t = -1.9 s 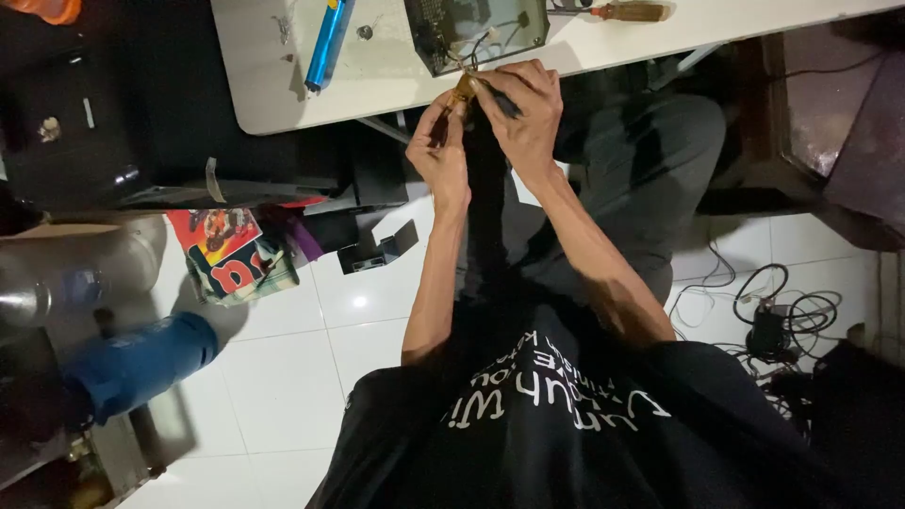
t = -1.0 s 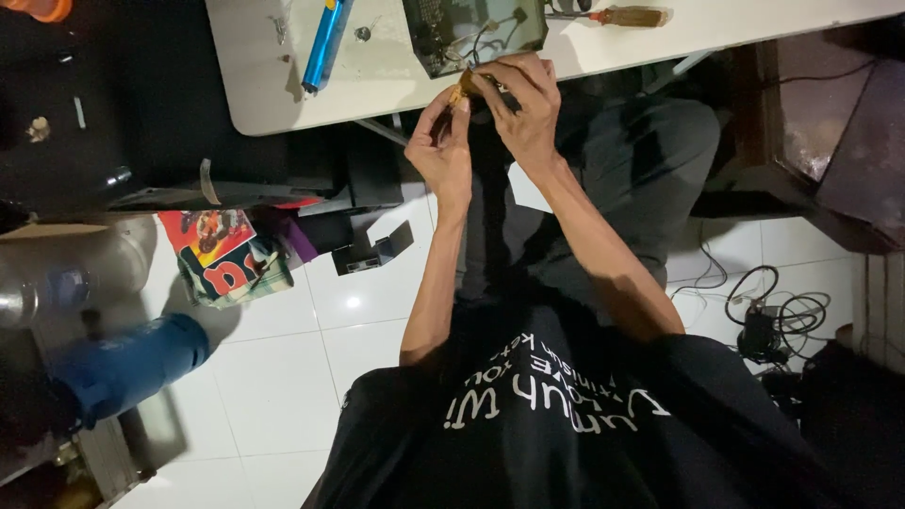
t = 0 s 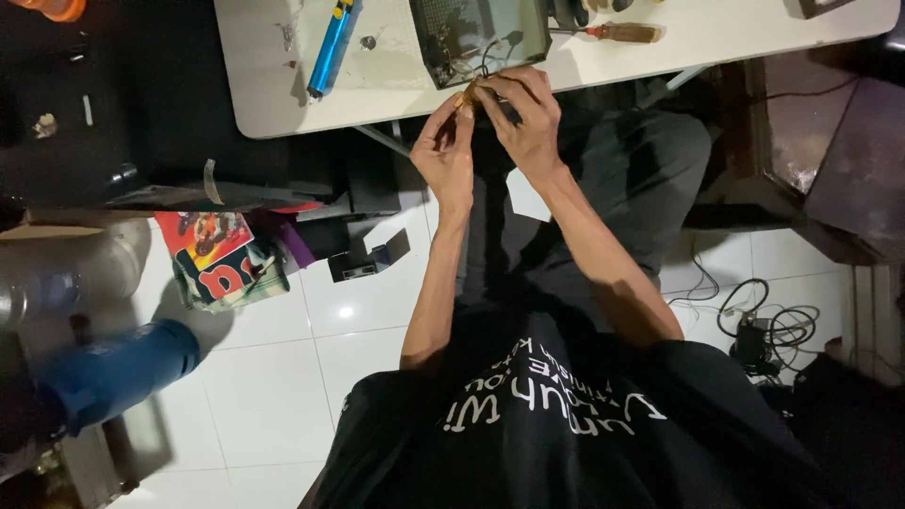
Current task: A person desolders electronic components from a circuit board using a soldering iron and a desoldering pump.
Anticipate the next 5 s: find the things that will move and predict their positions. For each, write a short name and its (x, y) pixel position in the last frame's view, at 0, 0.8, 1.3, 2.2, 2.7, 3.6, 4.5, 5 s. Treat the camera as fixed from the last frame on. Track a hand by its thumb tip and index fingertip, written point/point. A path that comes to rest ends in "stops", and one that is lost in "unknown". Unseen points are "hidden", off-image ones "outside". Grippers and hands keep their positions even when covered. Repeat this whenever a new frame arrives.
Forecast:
small circuit board with wires: (470, 95) (469, 95) (472, 89) (473, 80) (465, 43) (456, 24) (455, 41) (472, 22)
left hand: (467, 114)/(460, 99) (466, 116)/(463, 96) (474, 109)/(465, 91) (459, 91)/(463, 81) (456, 49)/(452, 1) (451, 28)/outside (447, 42)/(450, 13) (466, 26)/outside
right hand: (477, 92)/(481, 83) (481, 89)/(480, 79) (483, 87)/(487, 76) (497, 68)/(494, 57) (648, 14)/outside (644, 7)/outside (779, 24)/outside (823, 17)/(869, 8)

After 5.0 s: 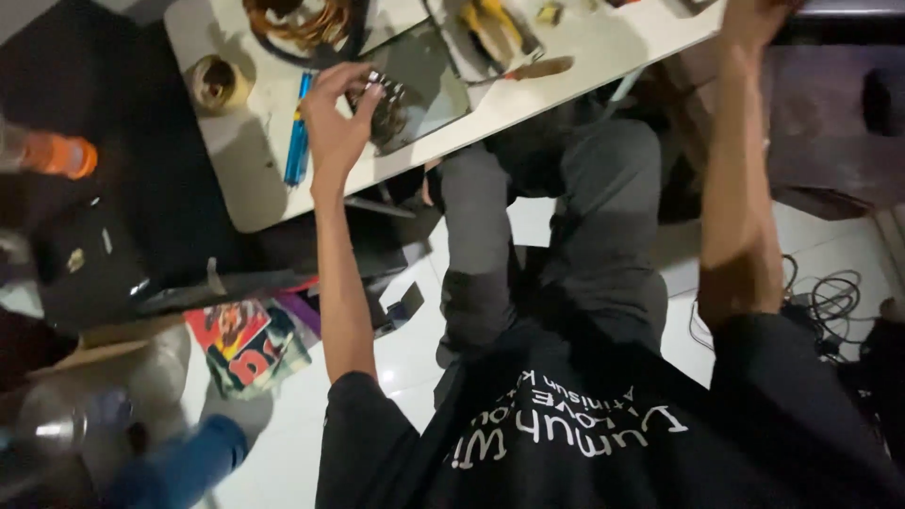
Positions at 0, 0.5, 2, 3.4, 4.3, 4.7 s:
orange soldering iron: hidden (655, 90) (468, 152) stops
right hand: outside (657, 105)/(670, 84) (468, 162)/(475, 151) (463, 162)/(471, 148) stops

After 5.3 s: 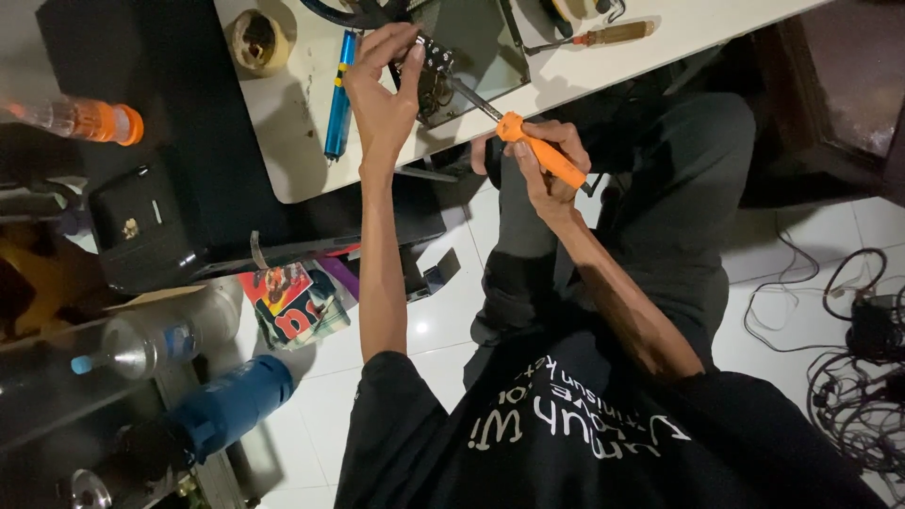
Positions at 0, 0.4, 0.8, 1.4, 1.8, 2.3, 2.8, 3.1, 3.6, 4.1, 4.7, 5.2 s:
small circuit board with wires: (434, 55) (435, 54) (435, 52) (435, 54) (436, 55) (434, 52) (434, 53) (435, 53) (434, 55) (450, 63) (470, 90) (472, 91)
orange soldering iron: (520, 134) (518, 133) (518, 132) (516, 134) (518, 133) (516, 132) (516, 132) (517, 133) (527, 132) (609, 143) (665, 138) (673, 141)
left hand: (421, 54)/(421, 29) (421, 53)/(422, 30) (421, 52)/(422, 29) (420, 54)/(423, 31) (421, 54)/(423, 31) (422, 53)/(421, 29) (421, 54)/(422, 29) (420, 54)/(421, 30) (420, 53)/(422, 30) (444, 52)/(456, 30) (475, 66)/(473, 48) (486, 76)/(479, 55)
right hand: (517, 145)/(529, 131) (516, 144)/(527, 130) (514, 143)/(527, 130) (514, 144)/(525, 131) (515, 143)/(526, 131) (514, 144)/(525, 130) (515, 144)/(526, 129) (514, 144)/(525, 129) (526, 144)/(536, 129) (616, 158)/(626, 141) (672, 153)/(686, 136) (679, 153)/(690, 137)

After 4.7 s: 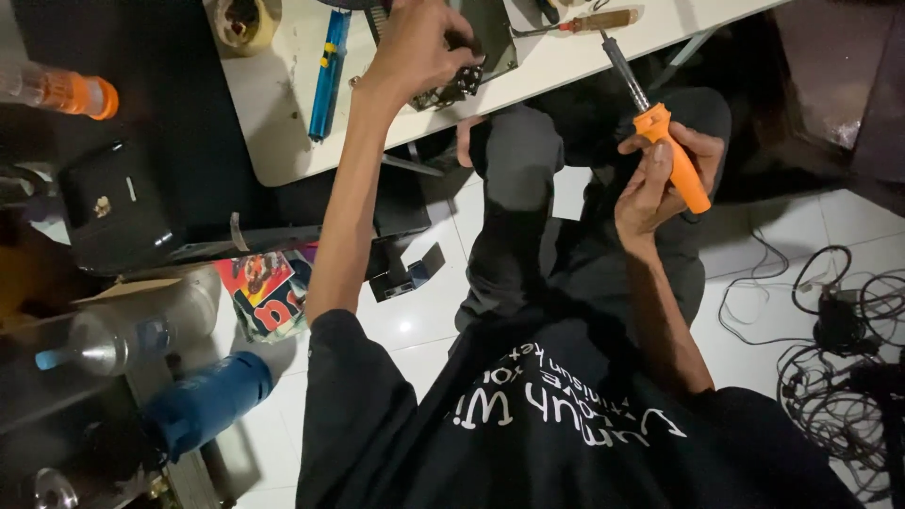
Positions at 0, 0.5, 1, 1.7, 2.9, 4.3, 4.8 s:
small circuit board with wires: (465, 81) (466, 82) (467, 66) (460, 70) (462, 114) (466, 101) (459, 113)
orange soldering iron: (658, 131) (665, 134) (671, 134) (664, 136) (664, 135) (654, 138) (607, 134)
left hand: (470, 57)/(468, 39) (481, 68)/(474, 47) (421, 12)/outside (479, 81)/(441, 60) (455, 130)/(471, 105) (469, 121)/(465, 92) (447, 127)/(465, 101)
right hand: (664, 147)/(677, 129) (671, 146)/(682, 130) (676, 149)/(689, 134) (669, 150)/(679, 136) (669, 147)/(681, 131) (660, 151)/(673, 136) (600, 155)/(610, 128)

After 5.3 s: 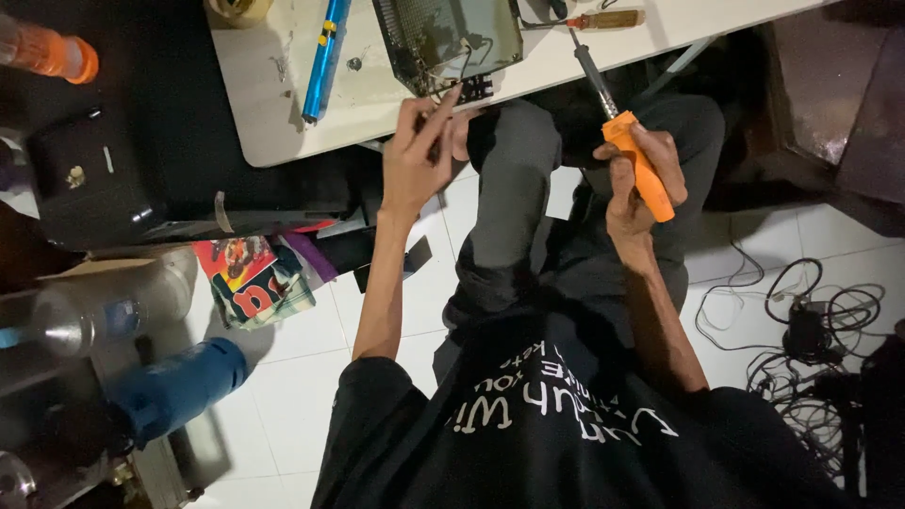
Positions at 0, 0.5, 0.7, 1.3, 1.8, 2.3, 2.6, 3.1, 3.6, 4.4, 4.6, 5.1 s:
orange soldering iron: (625, 137) (640, 140) (642, 143) (638, 142) (606, 143) (574, 125) (572, 118) (576, 117) (572, 113) (568, 107) stops
blue desoldering pump: (324, 57) (338, 29) (336, 23) (296, 91) (324, 100) (365, 139) (381, 143) (393, 139) (399, 136) (401, 129) stops
left hand: (443, 126)/(454, 90) (346, 53)/(320, 28) (335, 55)/(325, 33) (272, 92)/(304, 55) (317, 106)/(329, 71) (353, 147)/(350, 124) (359, 155)/(360, 129) (391, 154)/(379, 127) (399, 151)/(388, 126) (404, 139)/(393, 119) stops
right hand: (621, 157)/(633, 128) (637, 161)/(650, 128) (640, 163)/(653, 130) (637, 163)/(648, 129) (611, 159)/(619, 134) (585, 129)/(588, 120) (593, 116)/(582, 110) (598, 116)/(588, 111) (588, 111)/(586, 107) (582, 104)/(576, 102) stops

